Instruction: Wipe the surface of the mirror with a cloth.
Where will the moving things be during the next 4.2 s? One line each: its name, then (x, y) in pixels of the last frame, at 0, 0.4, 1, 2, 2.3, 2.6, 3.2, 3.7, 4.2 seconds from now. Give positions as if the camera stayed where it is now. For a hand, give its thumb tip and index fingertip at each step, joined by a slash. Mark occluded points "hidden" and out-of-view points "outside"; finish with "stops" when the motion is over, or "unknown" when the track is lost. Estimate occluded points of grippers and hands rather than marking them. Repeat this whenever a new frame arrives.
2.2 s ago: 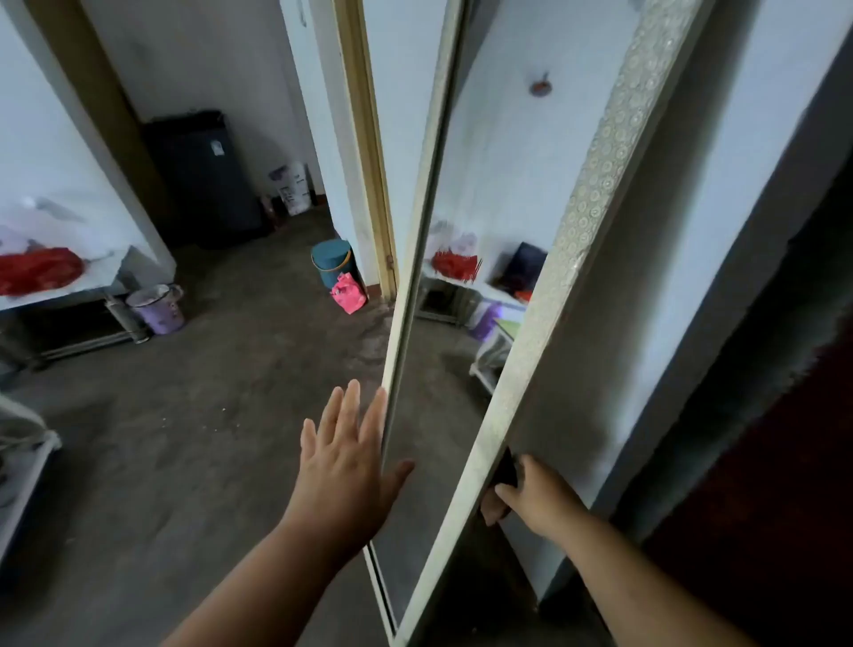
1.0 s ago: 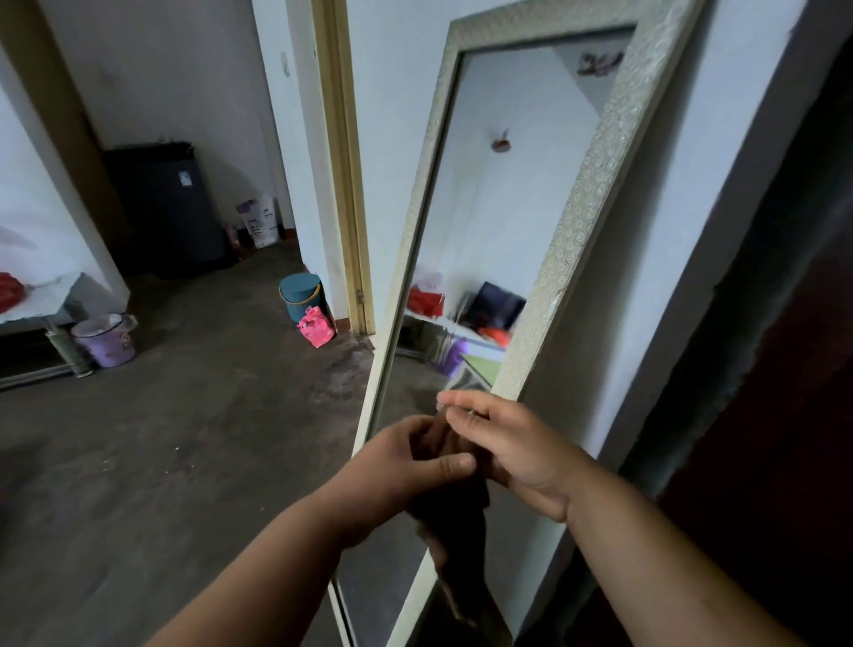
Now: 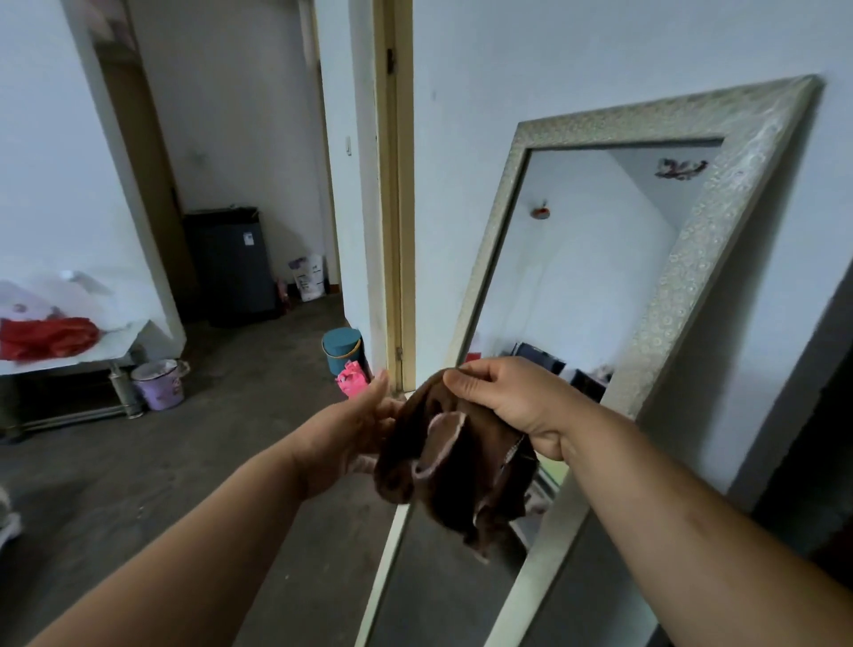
brown cloth: (456, 460) (466, 399) (458, 363) (565, 273) (561, 245) (600, 229) (553, 219) (617, 208) (623, 225)
left hand: (397, 378)/(426, 421) (419, 382)/(423, 401) (407, 313)/(418, 316) (593, 263)/(584, 239) (595, 219)/(581, 183) (657, 245)/(653, 182) (582, 179)/(561, 161) (677, 204)/(677, 149) (671, 222)/(684, 176)
right hand: (441, 375)/(437, 382) (455, 318)/(453, 316) (446, 296)/(466, 298) (600, 282)/(636, 218) (590, 268)/(626, 205) (595, 256)/(656, 172) (592, 254)/(680, 181) (594, 254)/(679, 178) (638, 255)/(711, 189)

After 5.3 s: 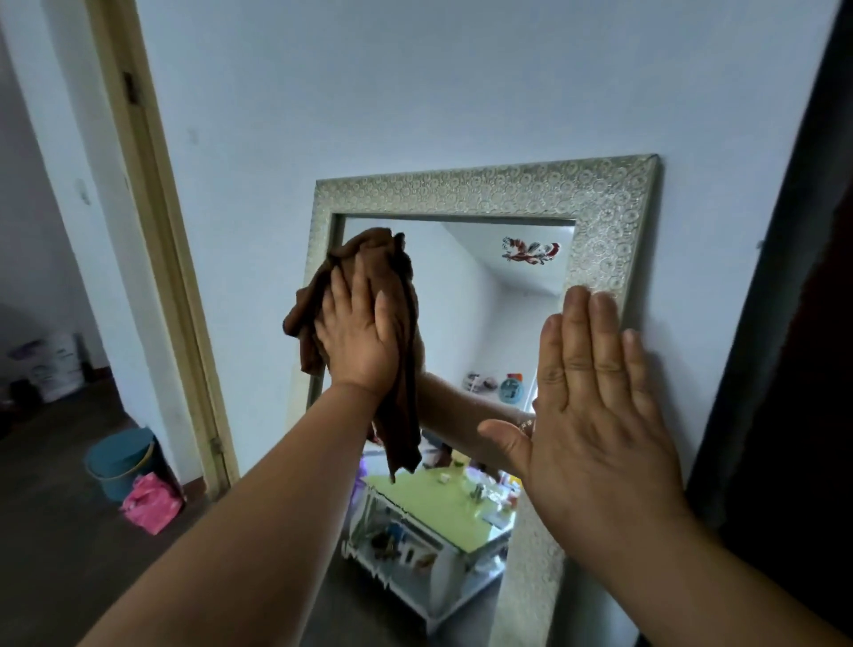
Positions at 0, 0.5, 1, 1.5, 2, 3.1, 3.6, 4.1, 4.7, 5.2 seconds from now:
brown cloth: (367, 327) (419, 410) (458, 464) (419, 482) (458, 431) (465, 357) (492, 336) (386, 339) (439, 518) (450, 564)
left hand: (379, 294)/(354, 260) (451, 375)/(417, 327) (504, 465)/(503, 403) (447, 443)/(406, 396) (499, 424)/(470, 359) (490, 328)/(438, 275) (543, 322)/(518, 253) (405, 313)/(380, 264) (469, 495)/(422, 433) (494, 563)/(475, 487)
right hand: (486, 406)/(569, 310) (497, 484)/(573, 387) (484, 515)/(554, 411) (482, 523)/(545, 421) (480, 526)/(545, 426) (487, 517)/(547, 431) (484, 516)/(546, 427) (497, 523)/(538, 447) (515, 549)/(541, 466) (551, 566)/(550, 480)

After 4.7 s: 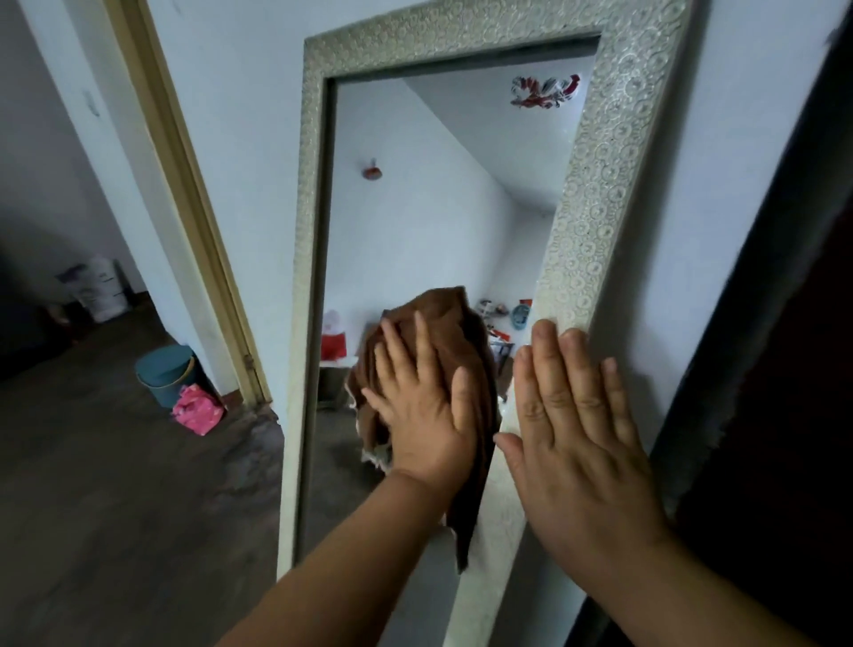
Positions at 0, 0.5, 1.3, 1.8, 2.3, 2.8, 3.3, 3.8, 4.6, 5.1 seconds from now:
brown cloth: (433, 390) (443, 431) (462, 331) (448, 409) (443, 445) (461, 376) (374, 340) (432, 383) (432, 416) (376, 370)
left hand: (463, 368)/(419, 312) (485, 431)/(470, 364) (513, 320)/(513, 247) (491, 405)/(501, 341) (476, 447)/(483, 386) (501, 365)/(513, 297) (366, 292)/(341, 257) (470, 361)/(436, 300) (467, 405)/(434, 346) (392, 346)/(362, 301)
right hand: (503, 414)/(534, 333) (537, 426)/(544, 347) (538, 447)/(541, 361) (546, 446)/(537, 366) (549, 455)/(534, 369) (539, 455)/(536, 372) (541, 451)/(540, 370) (534, 458)/(537, 373) (482, 467)/(511, 385) (448, 475)/(487, 400)

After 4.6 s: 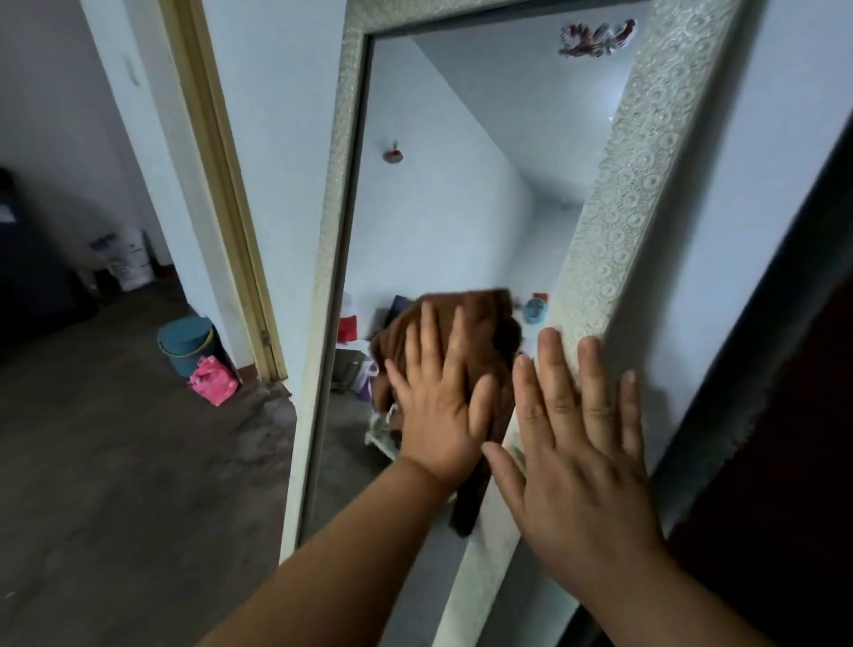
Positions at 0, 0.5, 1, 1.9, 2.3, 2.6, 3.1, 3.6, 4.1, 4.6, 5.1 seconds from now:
brown cloth: (450, 380) (395, 335) (444, 383) (435, 455) (440, 366) (365, 418) (451, 428) (431, 452) (438, 471) (438, 489) (456, 389)
left hand: (487, 371)/(457, 310) (413, 311)/(386, 265) (498, 378)/(470, 304) (483, 463)/(463, 399) (470, 344)/(440, 279) (373, 387)/(340, 347) (493, 421)/(470, 351) (465, 437)/(425, 374) (476, 459)/(459, 393) (470, 482)/(460, 410) (495, 393)/(476, 326)
right hand: (498, 431)/(535, 351) (463, 438)/(508, 367) (457, 446)/(525, 378) (461, 471)/(515, 395) (466, 468)/(520, 399) (459, 466)/(518, 397) (509, 529)/(519, 461) (513, 531)/(520, 461) (485, 518)/(513, 458) (460, 517)/(498, 461) (425, 551)/(476, 465)

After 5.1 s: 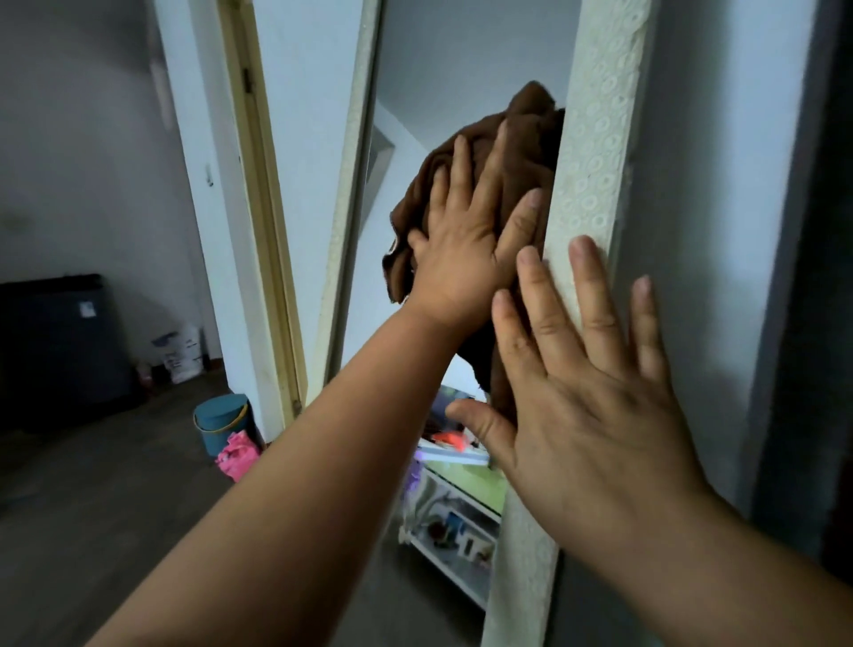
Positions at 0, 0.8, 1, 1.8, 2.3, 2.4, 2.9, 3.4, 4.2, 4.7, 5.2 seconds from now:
brown cloth: (482, 220) (442, 424) (406, 363) (433, 404) (443, 474) (452, 412) (439, 513) (415, 646) (385, 471) (374, 625) outside
left hand: (529, 192)/(497, 131) (489, 394)/(463, 309) (422, 314)/(394, 270) (471, 372)/(443, 302) (495, 448)/(479, 362) (504, 384)/(479, 309) (489, 487)/(479, 407) outside/(471, 573) (401, 433)/(387, 365) (382, 552)/(346, 509) outside/(432, 643)
right hand: (454, 389)/(516, 289) (439, 475)/(491, 374) (429, 484)/(479, 378) (422, 506)/(525, 378) (419, 571)/(521, 448) (419, 566)/(522, 444) (420, 575)/(520, 462) (417, 591)/(510, 478) (418, 592)/(511, 483) (459, 630)/(516, 528) outside/(512, 560)

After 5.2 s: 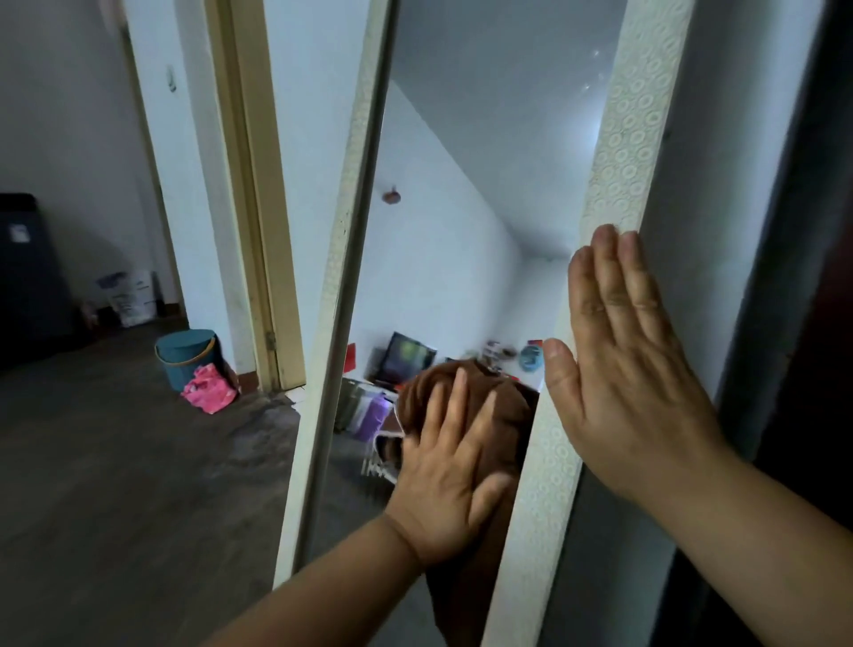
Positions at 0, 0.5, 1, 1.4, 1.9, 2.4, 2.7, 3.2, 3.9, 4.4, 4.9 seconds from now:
brown cloth: (467, 467) (468, 464) (439, 340) (411, 492) (370, 446) (460, 368) (447, 445) (443, 441) (436, 481) (414, 483) (425, 518)
left hand: (503, 466)/(485, 388) (517, 462)/(507, 385) (469, 300)/(438, 245) (438, 445)/(391, 401) (384, 405)/(349, 374) (512, 349)/(473, 281) (503, 433)/(460, 357) (501, 415)/(445, 348) (480, 446)/(420, 388) (439, 442)/(398, 387) (462, 481)/(408, 427)
right hand: (553, 327)/(595, 241) (533, 381)/(590, 304) (503, 385)/(552, 303) (485, 404)/(555, 310) (489, 394)/(554, 307) (489, 405)/(558, 320) (482, 417)/(543, 322) (475, 458)/(483, 361) (475, 451)/(510, 349) (477, 533)/(498, 438) (468, 542)/(493, 436)

